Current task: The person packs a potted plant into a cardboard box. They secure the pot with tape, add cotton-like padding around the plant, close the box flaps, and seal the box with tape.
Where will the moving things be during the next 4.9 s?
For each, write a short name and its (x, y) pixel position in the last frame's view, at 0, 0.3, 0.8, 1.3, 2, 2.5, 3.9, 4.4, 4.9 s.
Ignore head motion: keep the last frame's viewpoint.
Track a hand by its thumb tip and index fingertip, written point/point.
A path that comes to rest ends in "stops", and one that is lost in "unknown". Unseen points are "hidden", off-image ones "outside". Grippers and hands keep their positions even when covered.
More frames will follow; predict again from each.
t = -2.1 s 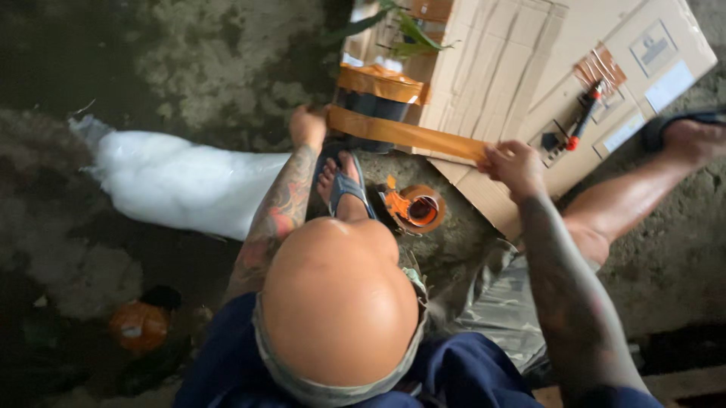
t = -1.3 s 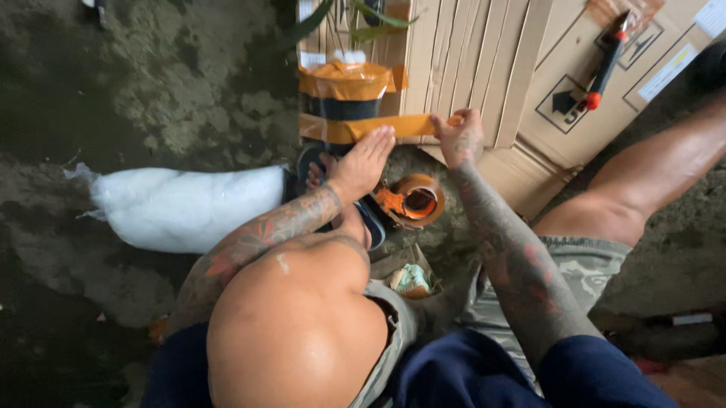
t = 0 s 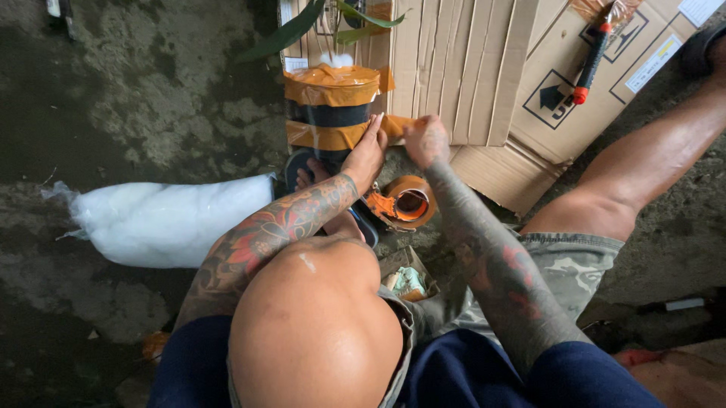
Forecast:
orange tape dispenser: (403, 203) (403, 203) (404, 196) (442, 243) (578, 244) (483, 292) (548, 233) (458, 218) (419, 211)
strip of brown packing tape: hidden hidden hidden hidden hidden hidden hidden (526, 290) (484, 401)
left hand: (375, 157)/(376, 132) (378, 153)/(383, 124) (356, 187)/(372, 178) (422, 245)/(406, 190) unknown
right hand: (403, 122)/(417, 122) (417, 119)/(441, 122) (382, 233)/(411, 205) (445, 294)/(449, 244) (580, 300)/(564, 258) (479, 347)/(495, 314) (549, 282)/(535, 264) (414, 177)/(420, 180) (354, 192)/(369, 182)

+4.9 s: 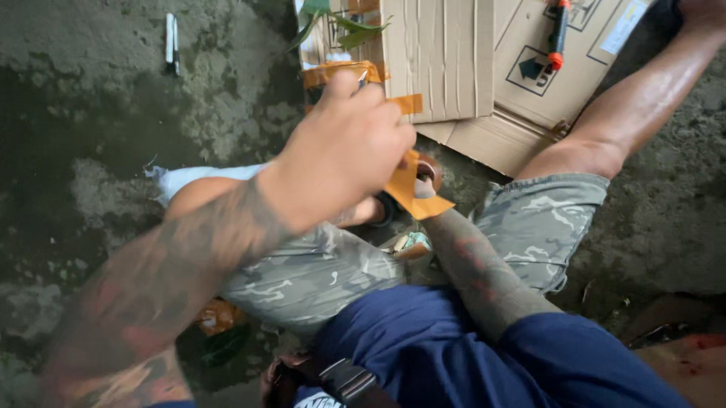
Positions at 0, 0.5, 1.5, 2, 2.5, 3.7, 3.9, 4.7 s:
orange tape dispenser: (424, 176) (405, 182) stops
strip of brown packing tape: (408, 187) (413, 125) (408, 83) (429, 106) (404, 91) (393, 114) stops
left hand: (395, 162)/(390, 153) (405, 120)/(397, 111) (416, 32)/(410, 25) (415, 94)/(407, 75) (395, 22)/(392, 9) (394, 31)/(394, 39) (388, 19)/(385, 14) (396, 72)/(399, 76)
right hand: (365, 157)/(379, 153) (412, 158)/(430, 82) (446, 109)/(434, 111) (457, 59)/(420, 59) (419, 177)/(417, 175) (390, 155)/(394, 161) (391, 155)/(396, 159) (392, 147)/(397, 158)

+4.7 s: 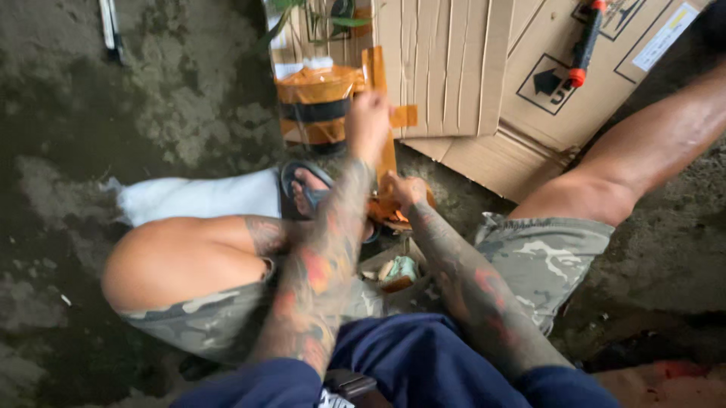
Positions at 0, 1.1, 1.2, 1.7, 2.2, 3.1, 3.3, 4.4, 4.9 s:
potted plant in taped black pot: (315, 107) (315, 107) (315, 107) (315, 107) (315, 107) (315, 107) (315, 107) (333, 93) (310, 108)
creased cardboard box sheet: (422, 62) (401, 65) (402, 74) (399, 29) (418, 39) (416, 16) (416, 16) (406, 3) (369, 23)
strip of brown packing tape: (382, 125) (362, 96) (354, 93) (351, 81) (364, 81) (355, 75) stops
left hand: (386, 90)/(389, 93) (355, 121)/(360, 121) (350, 124)/(355, 122) (353, 119)/(364, 109) (364, 111)/(375, 105) (402, 134)/(396, 146) (330, 161)/(326, 156) (313, 86)/(299, 70) (308, 112)/(282, 88)
right hand: (379, 165)/(385, 175) (370, 146)/(387, 151) (369, 136)/(383, 141) (367, 87)/(387, 87) (417, 41)/(404, 44) (529, 83)/(499, 85) (421, 108)/(450, 88) (377, 87)/(378, 80) (319, 135)/(338, 105)

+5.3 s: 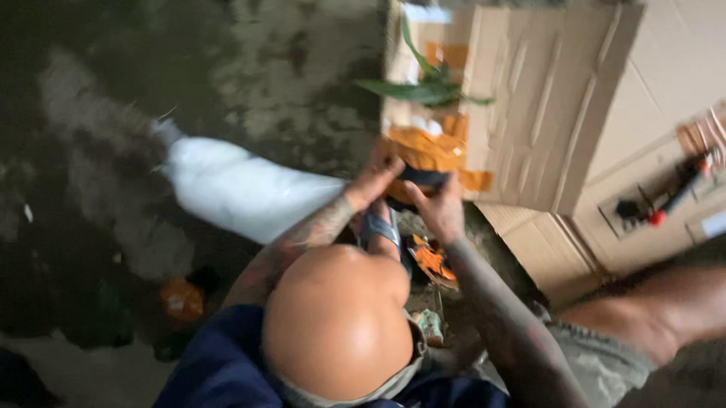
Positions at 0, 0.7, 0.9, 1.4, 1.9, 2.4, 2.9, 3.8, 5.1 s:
plastic bag of white stuffing: (244, 189) (224, 193) (260, 193) (322, 217) (329, 212) (320, 227) stops
large clump of white stuffing: hidden hidden hidden hidden (451, 203) (475, 268) (270, 156) (311, 59) (299, 63)
small tuft of white stuffing: hidden hidden hidden hidden hidden hidden hidden (577, 112) (416, 126)
left hand: (405, 156)/(397, 132) (236, 175)/(184, 187) (291, 197)/(237, 158) (346, 242)/(313, 206) (332, 243)/(322, 199) (466, 291)/(526, 225) (253, 156)/(259, 128) (364, 58)/(369, 53) (391, 129)/(393, 118)
right hand: (407, 186)/(436, 168) (362, 245)/(363, 210) (325, 165)/(316, 155) (333, 203)/(333, 191) (480, 226)/(476, 202) (499, 282)/(492, 254) (338, 206)/(339, 176) (520, 118)/(526, 117) (440, 142)/(442, 124)

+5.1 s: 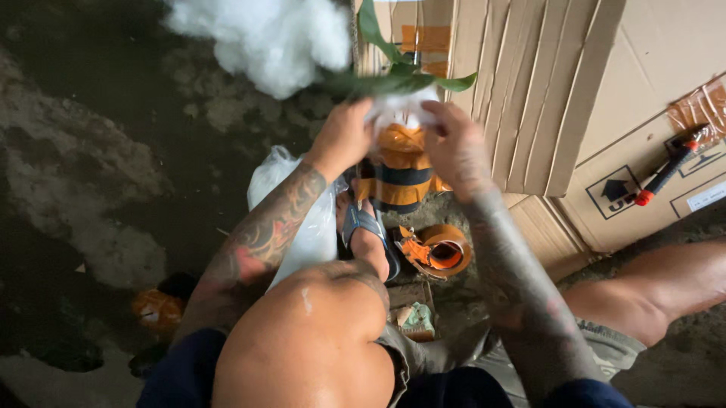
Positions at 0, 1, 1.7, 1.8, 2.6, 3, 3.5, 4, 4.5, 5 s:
large clump of white stuffing: (267, 34) (267, 34) (267, 34) (267, 34) (267, 34) (267, 34) (256, 26) (257, 84) (277, 92) (277, 92)
small tuft of white stuffing: (399, 109) (399, 95) (374, 99) (378, 104) (396, 96) (380, 83) stops
small tuft of white stuffing: hidden hidden hidden hidden hidden hidden hidden (323, 152) (449, 179) (413, 116)
left hand: (373, 113)/(373, 100) (390, 90)/(385, 84) (357, 76)/(348, 56) (356, 74)/(348, 49) (395, 37)/(398, 38) unknown
right hand: (426, 126)/(428, 106) (383, 136)/(386, 129) (386, 124)/(391, 95) (386, 128)/(391, 109) (372, 142)/(372, 135) (356, 139)/(369, 134) (283, 37)/outside (324, 161)/(329, 136) (440, 188)/(447, 177) (439, 102)/(439, 104)

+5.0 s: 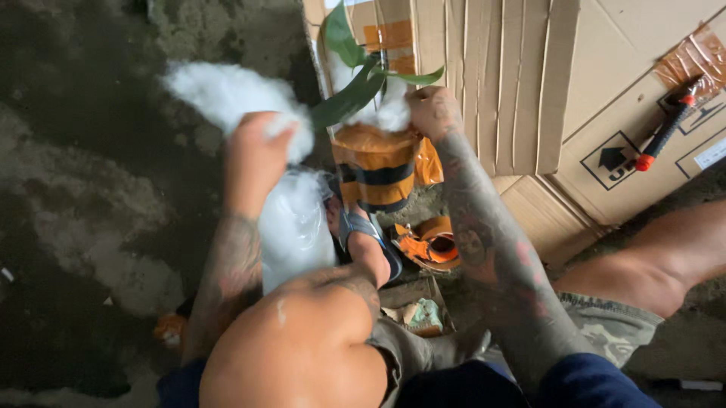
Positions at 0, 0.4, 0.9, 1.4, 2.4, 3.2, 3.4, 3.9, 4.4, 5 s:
small tuft of white stuffing: (284, 125) (345, 222) (371, 154) (369, 121) (362, 126) (362, 126) (362, 126) (362, 126) hidden hidden
small tuft of white stuffing: hidden hidden hidden hidden hidden (330, 5) (327, 53) (337, 38) (348, 22) (338, 48)
left hand: (293, 126)/(280, 116) (346, 232)/(359, 200) (360, 163)/(357, 143) (350, 131)/(361, 115) (254, 107)/(183, 82) (289, 141)/(269, 98) (298, 63)/(294, 25) unknown
right hand: (414, 94)/(416, 96) (404, 118)/(408, 106) (401, 140)/(404, 115) (401, 109)/(412, 101) (267, 135)/(262, 118) (308, 10)/outside (304, 60)/(333, 41) unknown

